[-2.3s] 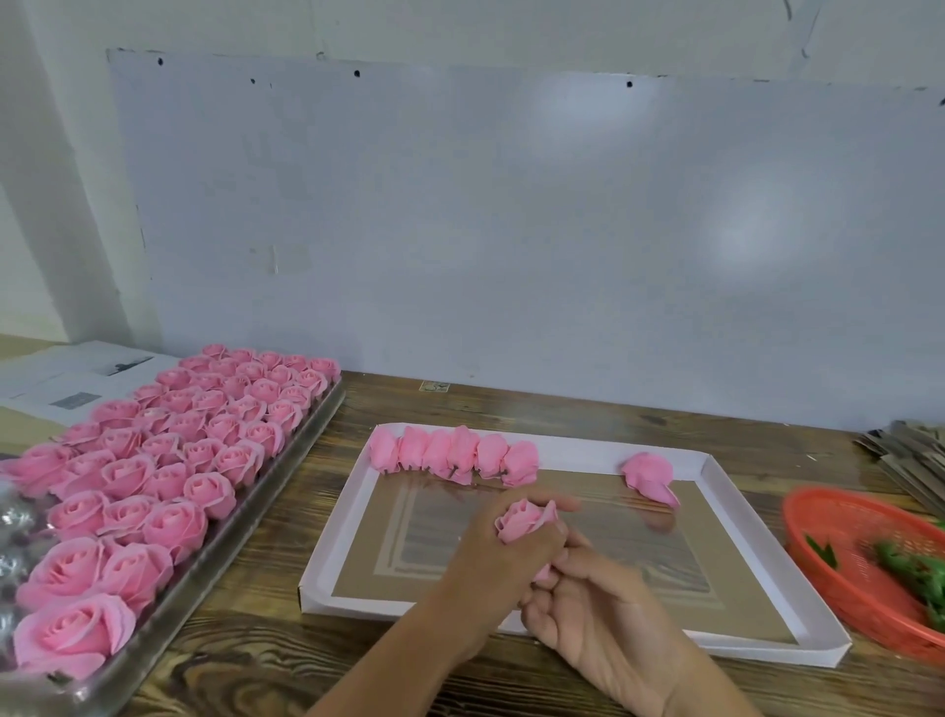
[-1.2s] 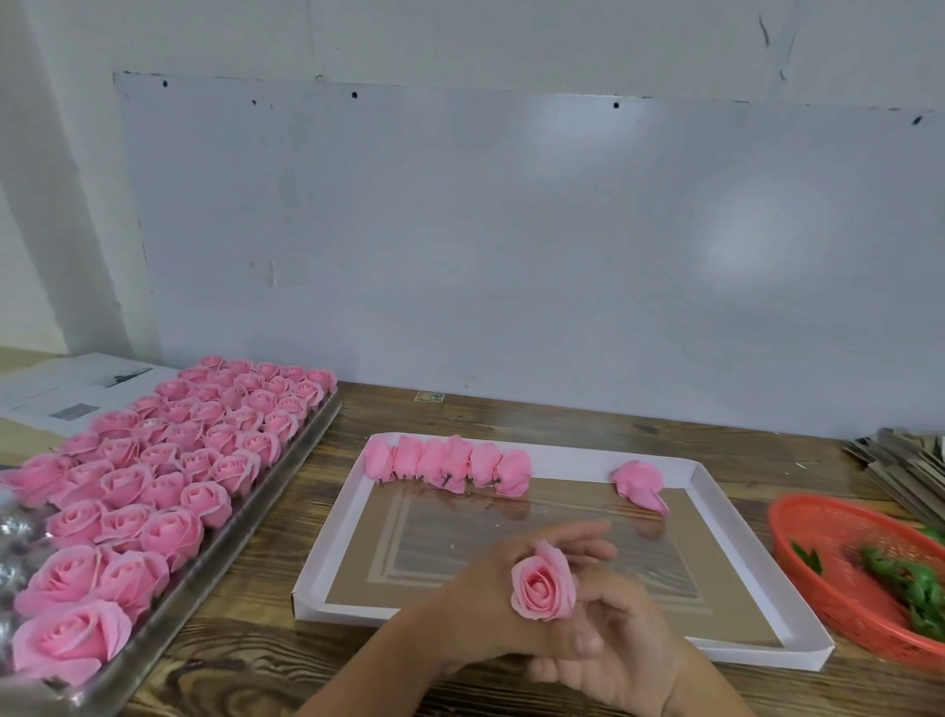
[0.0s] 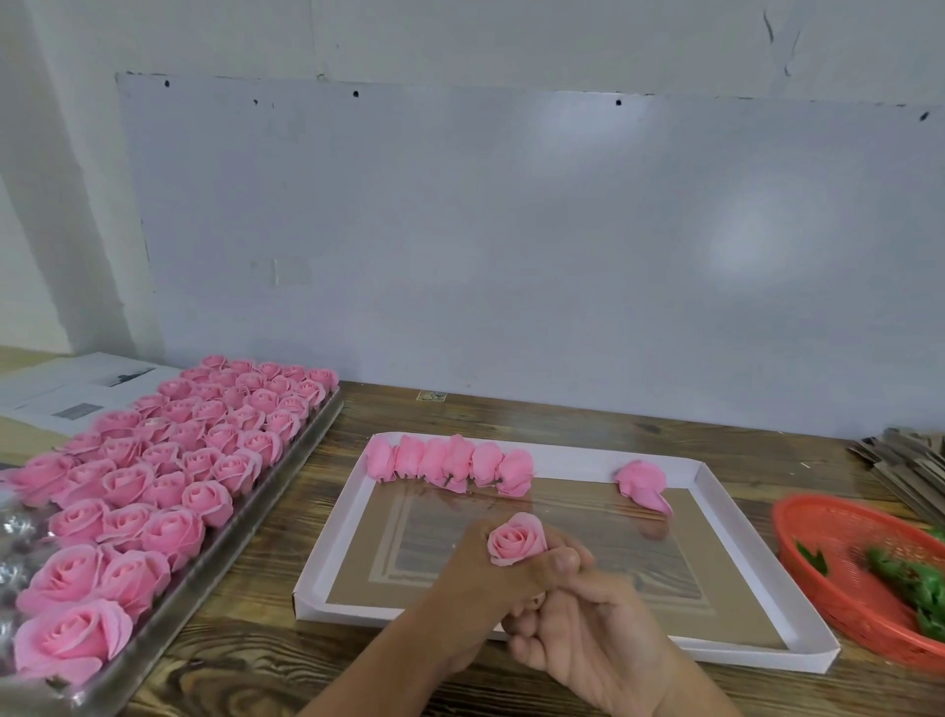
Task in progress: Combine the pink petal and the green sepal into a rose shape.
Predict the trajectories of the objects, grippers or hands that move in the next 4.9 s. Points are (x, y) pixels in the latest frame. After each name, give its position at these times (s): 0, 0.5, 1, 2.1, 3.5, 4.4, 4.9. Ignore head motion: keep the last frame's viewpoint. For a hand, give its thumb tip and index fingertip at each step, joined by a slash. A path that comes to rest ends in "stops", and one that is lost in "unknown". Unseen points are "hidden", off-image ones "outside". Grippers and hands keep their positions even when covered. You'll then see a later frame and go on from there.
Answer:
pink rose head: (517, 543) (520, 548) (526, 563) (519, 554) (513, 547) (497, 538) (495, 536)
green plastic sepal: hidden hidden hidden hidden (636, 499) (523, 541) (523, 547)
left hand: (581, 561)/(586, 566) (567, 532)/(569, 555) (515, 496)/(507, 549) (494, 490)/(495, 545) (488, 490)/(487, 544) (474, 483)/(478, 538) (471, 484)/(481, 536)
right hand: (539, 579)/(488, 575) (517, 545)/(488, 579) (527, 533)/(507, 597) (826, 568)/(798, 560) (642, 512)/(636, 527) (532, 568)/(531, 532) (519, 581)/(523, 537)

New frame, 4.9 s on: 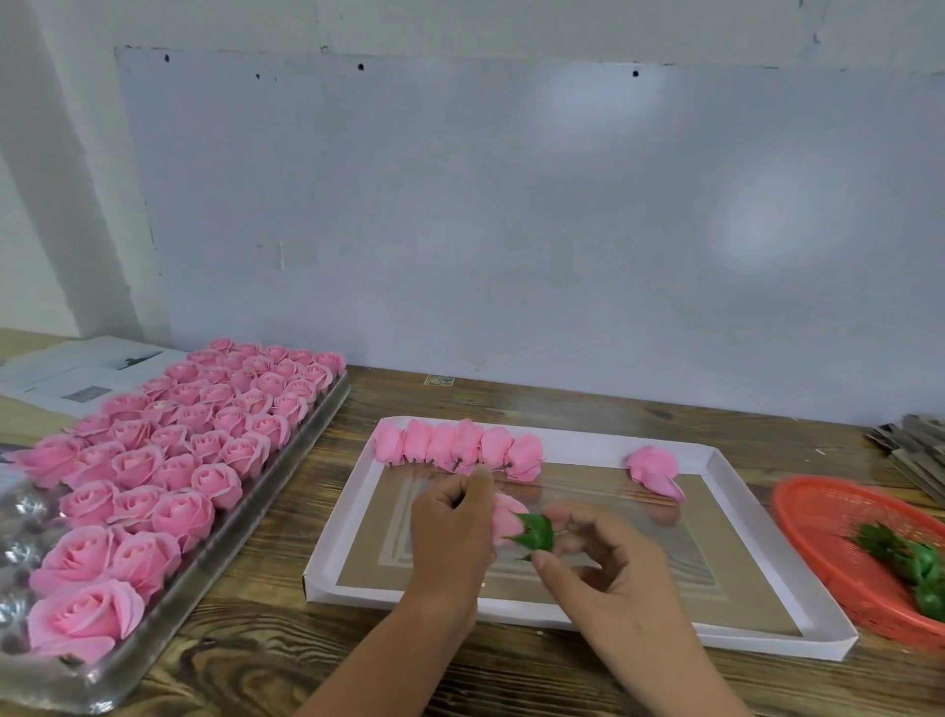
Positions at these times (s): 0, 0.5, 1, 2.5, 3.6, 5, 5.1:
pink rose head: (506, 520) (509, 529) (515, 537) (566, 519) (555, 544) (550, 535) (539, 533)
green plastic sepal: (534, 532) (529, 532) (534, 536) (560, 558) (545, 566) hidden hidden
left hand: (481, 468)/(491, 520) (495, 476)/(517, 520) (505, 477)/(524, 530) (564, 527)/(562, 464) (574, 501)/(573, 541) (578, 514)/(575, 548) (582, 536)/(590, 547)
right hand: (531, 566)/(535, 522) (525, 564)/(531, 519) (516, 558)/(525, 541) (566, 581)/(534, 546) (521, 577)/(523, 553) (525, 581)/(519, 556) (523, 585)/(520, 555)

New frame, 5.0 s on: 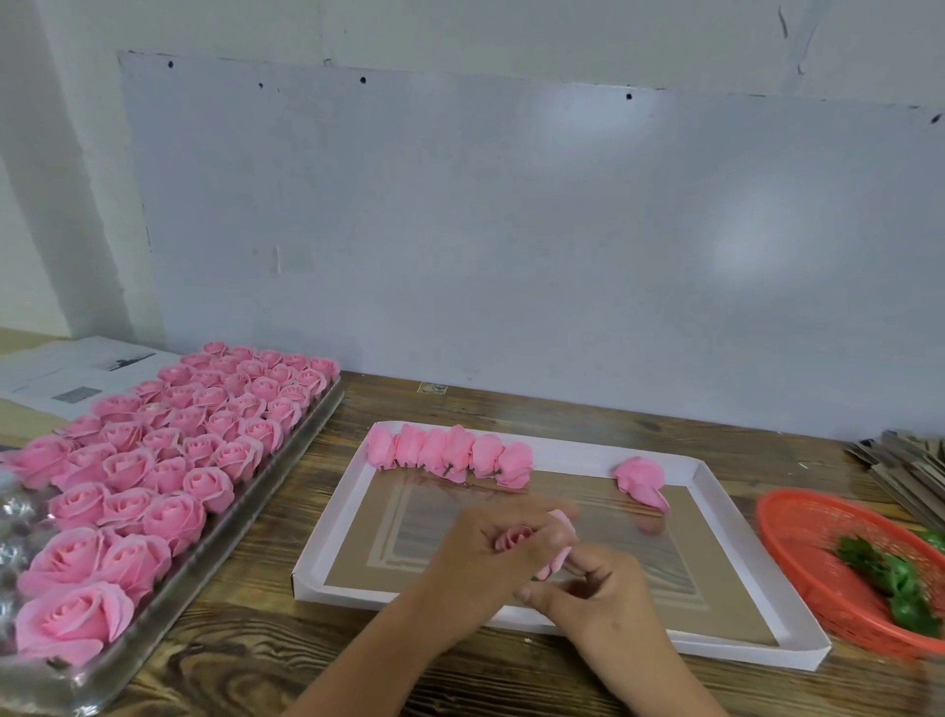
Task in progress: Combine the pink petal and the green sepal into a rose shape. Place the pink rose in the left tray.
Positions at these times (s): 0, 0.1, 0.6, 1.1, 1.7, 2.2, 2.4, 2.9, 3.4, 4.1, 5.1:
pink rose head: (539, 543) (528, 541) (569, 511) (546, 514) (225, 520) outside outside (37, 490) (41, 483) (38, 492) (44, 503)
left hand: (566, 522)/(563, 556) (570, 543)/(577, 555) (584, 561)/(578, 498) (562, 544)/(561, 498) (277, 557)/(288, 508) outside (14, 526)/outside (50, 529)/(28, 520) (43, 520)/(26, 499) (38, 541)/(13, 536) (18, 534)/(35, 519)
right hand: (514, 587)/(508, 562) (512, 591)/(509, 562) (537, 553)/(545, 514) (535, 552)/(542, 512) (553, 558)/(552, 504) stops

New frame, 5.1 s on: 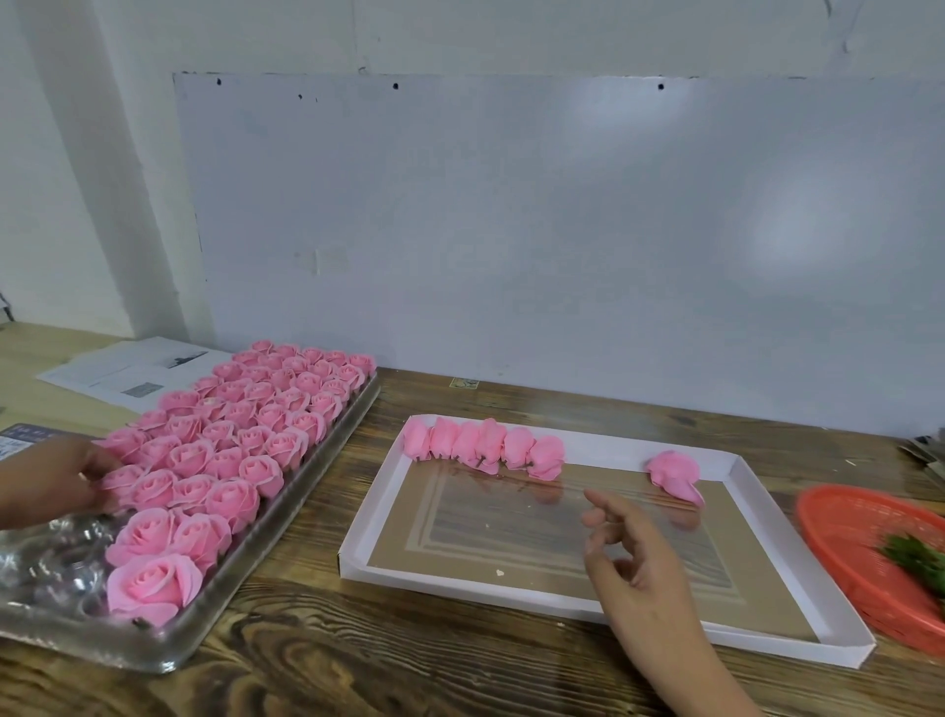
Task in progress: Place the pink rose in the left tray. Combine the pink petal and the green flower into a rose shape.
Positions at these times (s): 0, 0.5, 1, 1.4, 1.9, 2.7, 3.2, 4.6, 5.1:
pink rose head: (546, 457) (546, 457) (546, 457) (546, 457) (538, 458) (576, 510) (561, 506) (507, 499) (505, 507)
left hand: (99, 512)/(113, 499) (99, 474)/(111, 444) (490, 600)/(488, 585) (475, 627)/(475, 626) (470, 637)/(474, 634) (494, 564)/(503, 528) (601, 521)/(598, 512) (563, 499)/(561, 494) (536, 466)/(555, 466)
right hand: (587, 542)/(580, 496) (583, 548)/(570, 499) (581, 555)/(561, 520) (551, 508)/(562, 528) (537, 467)/(535, 475) (578, 525)/(606, 521) (567, 539)/(588, 508) (512, 546)/(528, 473) (513, 530)/(521, 488)

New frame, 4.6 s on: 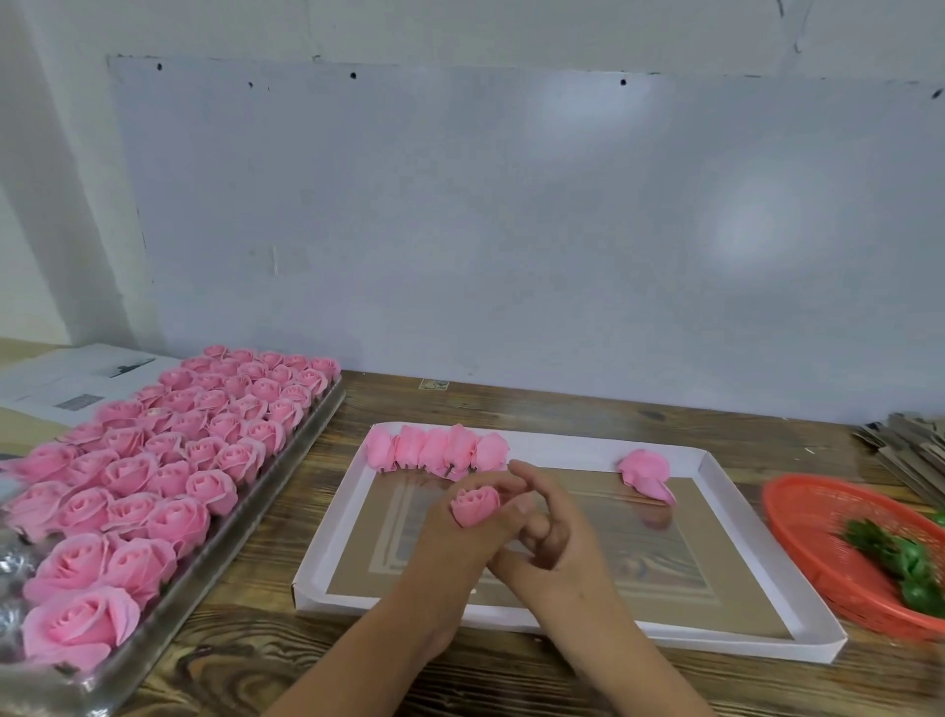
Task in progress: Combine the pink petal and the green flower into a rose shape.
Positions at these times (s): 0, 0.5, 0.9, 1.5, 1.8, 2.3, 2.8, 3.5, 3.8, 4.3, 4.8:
pink rose head: (475, 509) (474, 518) (474, 519) (505, 519) (505, 517) (515, 519) (518, 526) (522, 516) stops
left hand: (535, 505)/(533, 498) (506, 471)/(527, 470) (508, 476)/(522, 498) (523, 524)/(521, 501) (516, 510)/(525, 497) (522, 523)/(522, 499) (519, 516)/(520, 491) (519, 512)/(525, 488) (513, 516)/(522, 496) (525, 510)/(532, 487) (507, 509)/(516, 493)
right hand: (484, 555)/(499, 477) (484, 540)/(492, 494) (473, 547)/(461, 527) (520, 497)/(512, 510) (504, 536)/(491, 493) (530, 499)/(505, 514) (528, 500)/(502, 505) (519, 521)/(512, 495) (528, 501)/(513, 492) (523, 521)/(513, 492) (537, 503)/(528, 478)

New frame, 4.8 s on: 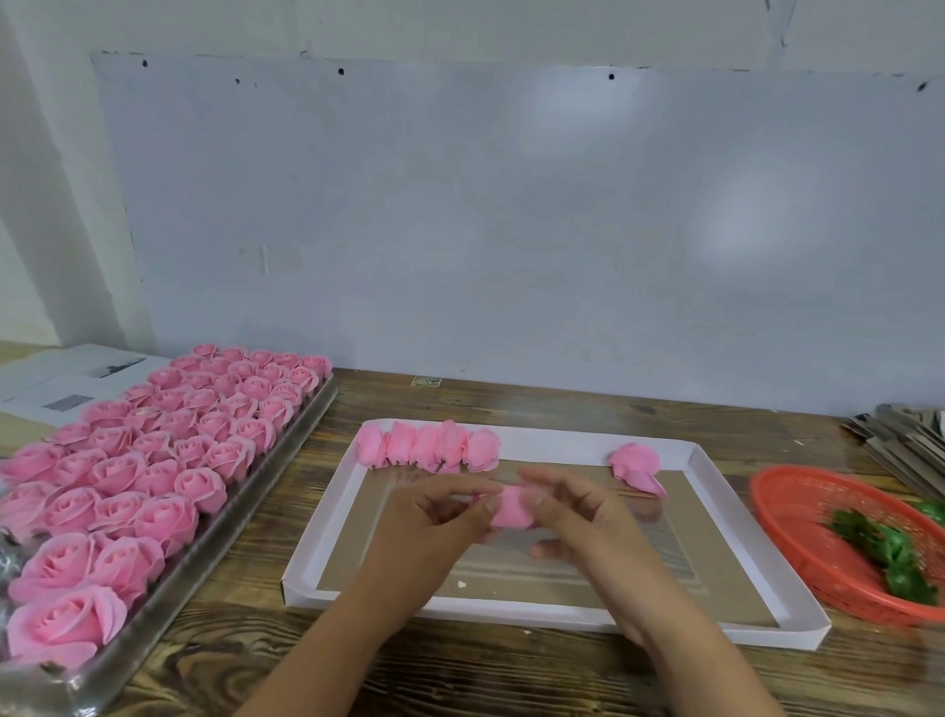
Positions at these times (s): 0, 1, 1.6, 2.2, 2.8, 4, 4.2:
green plastic sepal: hidden hidden hidden (839, 495) (554, 505) (536, 501) (535, 500)
right hand: (524, 497)/(516, 472) (804, 521)/(803, 539) (815, 513)/(824, 537) (850, 515)/(828, 510) (562, 510)/(532, 506) (535, 522)/(541, 495) (536, 519)/(541, 490)

